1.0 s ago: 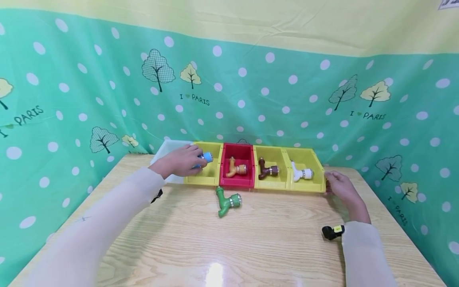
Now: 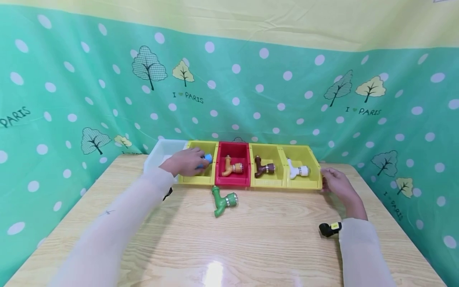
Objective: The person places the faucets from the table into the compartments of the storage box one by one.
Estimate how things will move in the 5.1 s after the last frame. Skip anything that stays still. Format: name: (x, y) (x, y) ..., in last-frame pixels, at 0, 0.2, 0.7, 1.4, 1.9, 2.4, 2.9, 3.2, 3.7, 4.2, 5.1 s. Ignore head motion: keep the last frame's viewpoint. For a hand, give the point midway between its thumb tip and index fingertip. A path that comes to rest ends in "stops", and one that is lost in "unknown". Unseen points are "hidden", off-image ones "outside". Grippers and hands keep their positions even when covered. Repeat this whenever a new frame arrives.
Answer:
left hand: (201, 171) (201, 171) (202, 171) (203, 171) (202, 170) (200, 167) (205, 181) (212, 190) (221, 207) (224, 214) (222, 218)

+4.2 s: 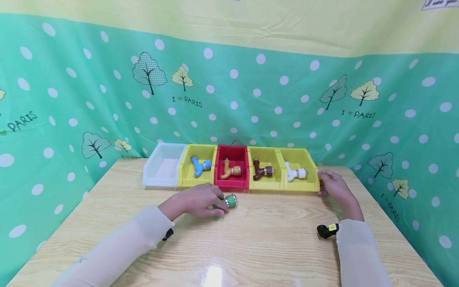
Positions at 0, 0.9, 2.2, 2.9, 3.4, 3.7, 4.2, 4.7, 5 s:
green faucet: (224, 203) (223, 204) (193, 176) (170, 161) (168, 160) (167, 162) (170, 163) stops
left hand: (222, 216) (221, 220) (188, 192) (166, 173) (163, 172) (160, 173) (164, 174) stops

